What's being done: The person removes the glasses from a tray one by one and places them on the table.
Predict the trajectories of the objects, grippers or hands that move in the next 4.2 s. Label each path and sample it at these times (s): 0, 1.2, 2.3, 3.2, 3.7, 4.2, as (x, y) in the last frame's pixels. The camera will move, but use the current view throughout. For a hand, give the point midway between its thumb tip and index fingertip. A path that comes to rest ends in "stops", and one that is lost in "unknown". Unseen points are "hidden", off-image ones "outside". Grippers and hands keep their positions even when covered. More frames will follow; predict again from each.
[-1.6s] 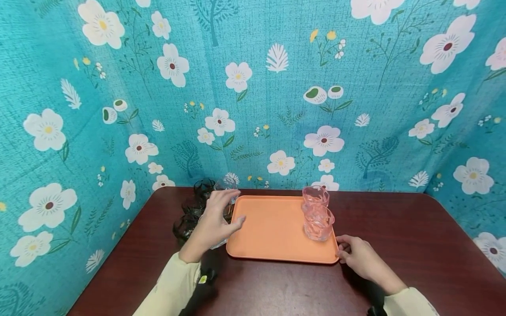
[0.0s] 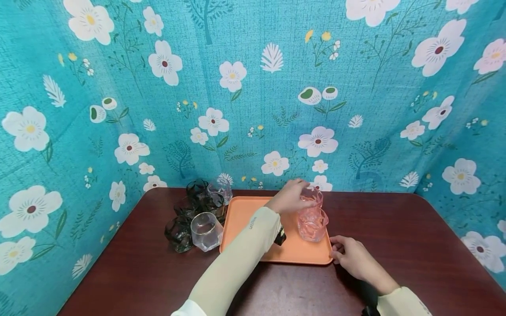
clear ripple-textured glass: (310, 204) (308, 202) (296, 203) (268, 194) (241, 230) (210, 272)
left hand: (318, 194) (312, 194) (302, 198) (274, 190) (246, 226) (213, 268)

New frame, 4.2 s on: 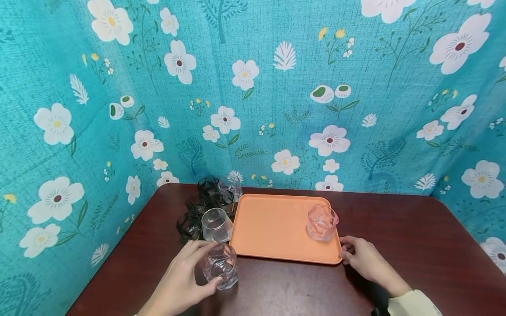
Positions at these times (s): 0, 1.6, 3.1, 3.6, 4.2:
clear ripple-textured glass: (220, 266) (213, 257) stops
left hand: (223, 262) (217, 253) (290, 225) (321, 220) (332, 218)

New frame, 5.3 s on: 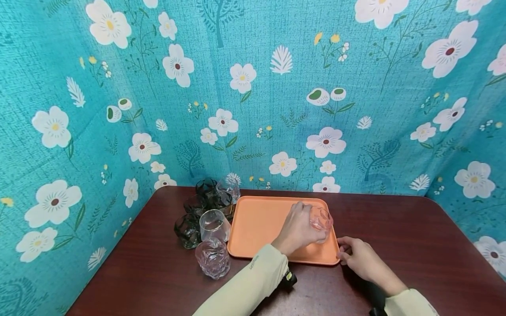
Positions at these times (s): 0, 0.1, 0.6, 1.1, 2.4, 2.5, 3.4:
clear twisted faceted glass: (318, 223) (316, 220) (300, 223) (262, 226) (164, 256) (168, 258) (180, 257)
left hand: (324, 223) (322, 222) (308, 221) (267, 222) (165, 253) (169, 255) (182, 254)

